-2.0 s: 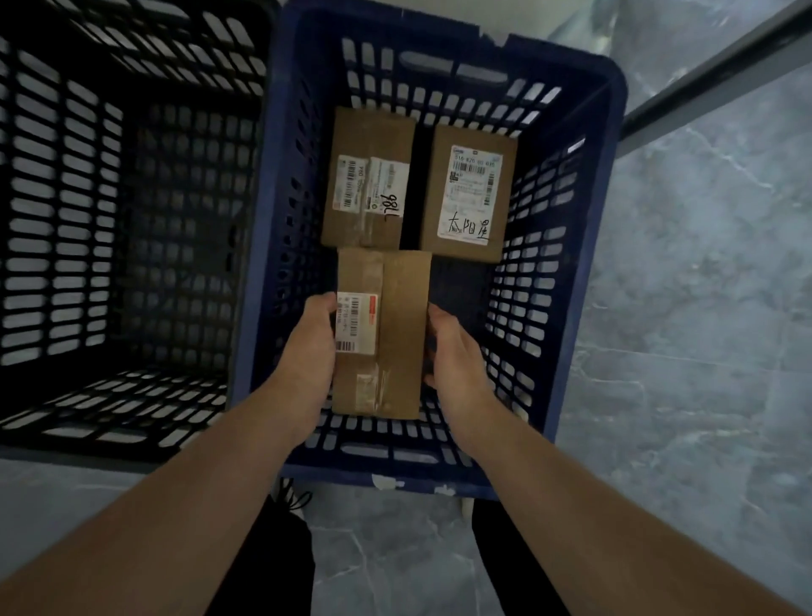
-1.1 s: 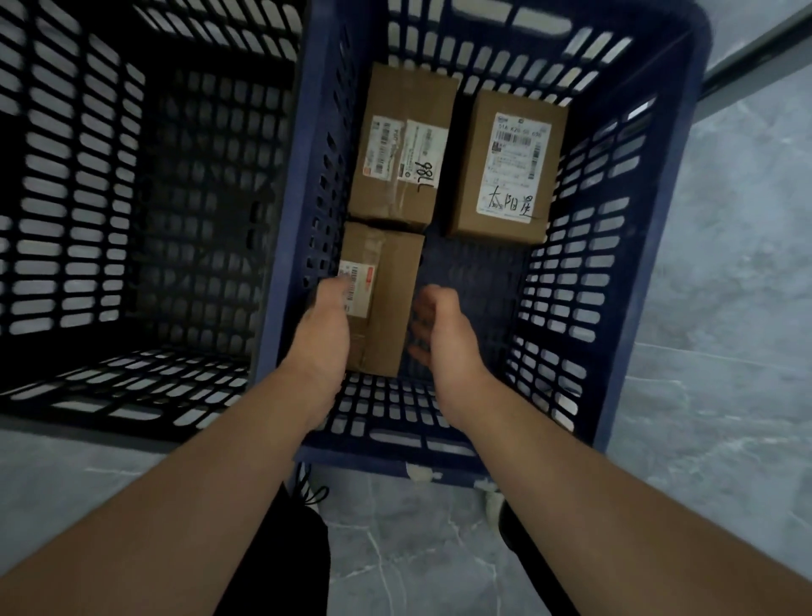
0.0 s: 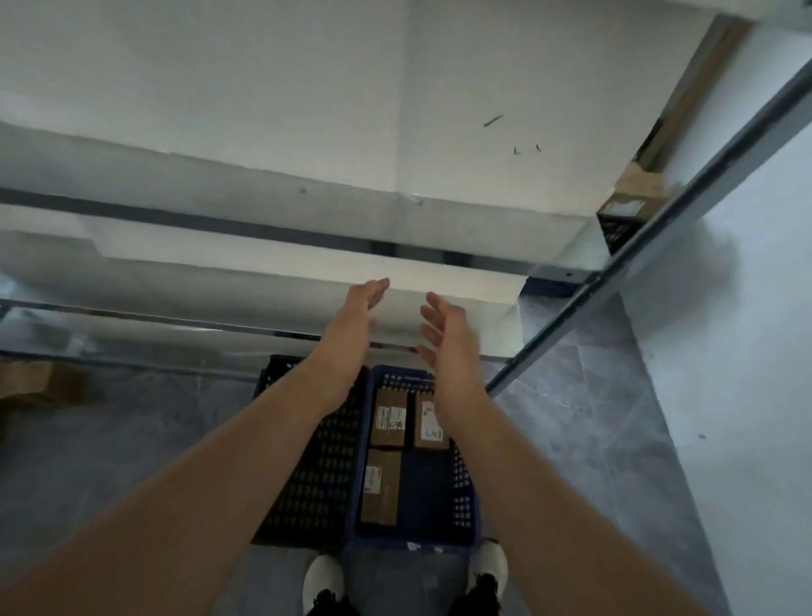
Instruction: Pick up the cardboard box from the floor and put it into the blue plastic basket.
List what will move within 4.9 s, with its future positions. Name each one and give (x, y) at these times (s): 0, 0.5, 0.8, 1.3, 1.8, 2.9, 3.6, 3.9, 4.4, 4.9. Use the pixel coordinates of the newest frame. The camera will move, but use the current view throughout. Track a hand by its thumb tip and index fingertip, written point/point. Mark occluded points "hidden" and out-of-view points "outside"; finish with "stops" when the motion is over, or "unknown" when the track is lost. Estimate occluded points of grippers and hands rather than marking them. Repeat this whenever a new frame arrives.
left hand: (373, 281)/(392, 276) outside unknown
right hand: (438, 302)/(425, 293) outside unknown

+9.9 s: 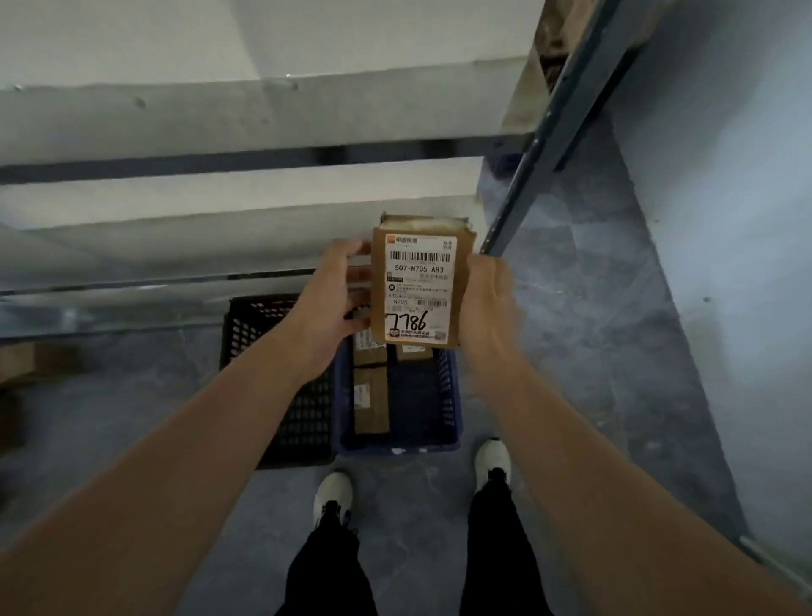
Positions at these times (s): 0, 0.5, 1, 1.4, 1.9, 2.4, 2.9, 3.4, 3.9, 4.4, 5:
cardboard box with blue logo and 7786 label: (421, 282) (414, 343) (407, 383) (415, 389) (415, 390) (408, 395) (408, 395) hidden hidden hidden hidden
left hand: (358, 242)/(387, 254) (382, 327)/(395, 331) (386, 372)/(397, 377) (396, 379)/(406, 380) (396, 378)/(399, 381) (372, 337)/(382, 338) (235, 208)/(260, 198) unknown
right hand: (476, 258)/(458, 264) (439, 330)/(431, 338) (415, 373)/(411, 375) (421, 380)/(425, 381) (422, 376)/(424, 378) (399, 336)/(391, 341) (289, 213)/(295, 206) unknown

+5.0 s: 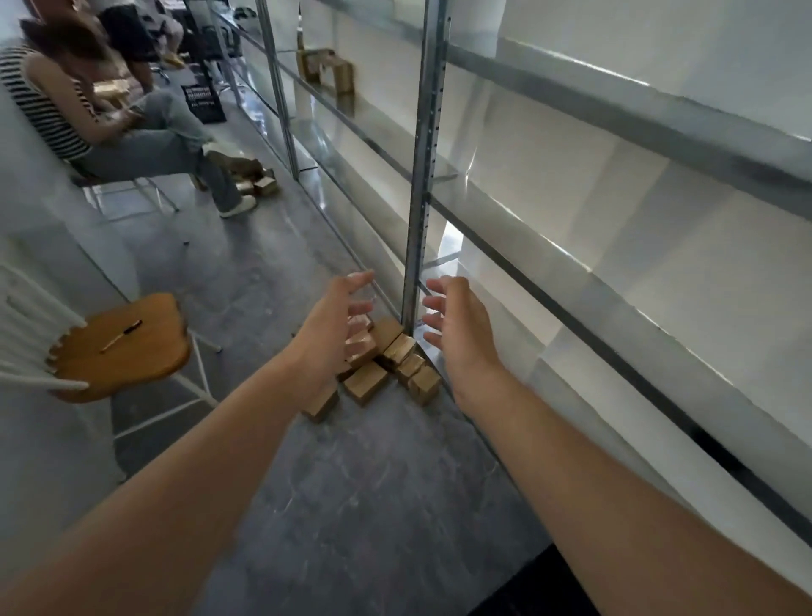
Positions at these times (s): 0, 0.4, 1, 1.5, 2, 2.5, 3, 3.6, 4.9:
cardboard box with crossed tape and red print: (360, 351) (360, 351) (360, 351) (360, 351) (355, 350) (356, 321) (351, 260) (341, 144) outside
left hand: (366, 273)/(372, 274) (298, 210)/(308, 214) (329, 222)/(335, 234) (335, 299)/(338, 301) (337, 333)/(341, 343) (334, 305)/(342, 311) (319, 245)/(331, 252) (298, 126)/(316, 138) outside
right hand: (440, 278)/(422, 283) (340, 203)/(332, 211) (358, 229)/(350, 234) (360, 295)/(354, 298) (362, 331)/(371, 337) (372, 306)/(369, 315) (370, 251)/(364, 258) (355, 131)/(354, 141) outside

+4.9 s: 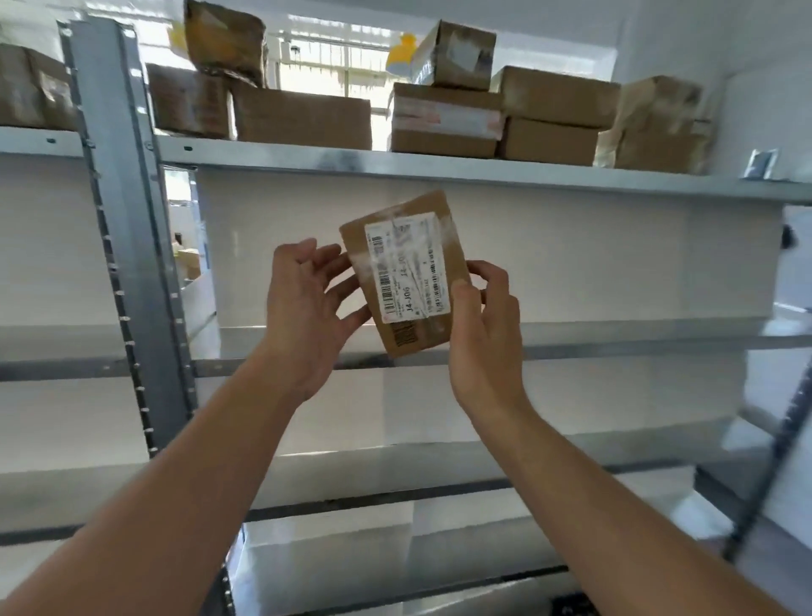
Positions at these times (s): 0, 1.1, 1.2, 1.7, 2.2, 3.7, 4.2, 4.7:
cardboard box with crossed tape and red print: (406, 274) outside outside outside outside (782, 532) outside outside
left hand: (318, 244)/(358, 250) outside outside outside outside (762, 526)/(764, 529) outside outside
right hand: (461, 274)/(458, 267) outside outside outside outside (791, 522)/(795, 547) outside outside

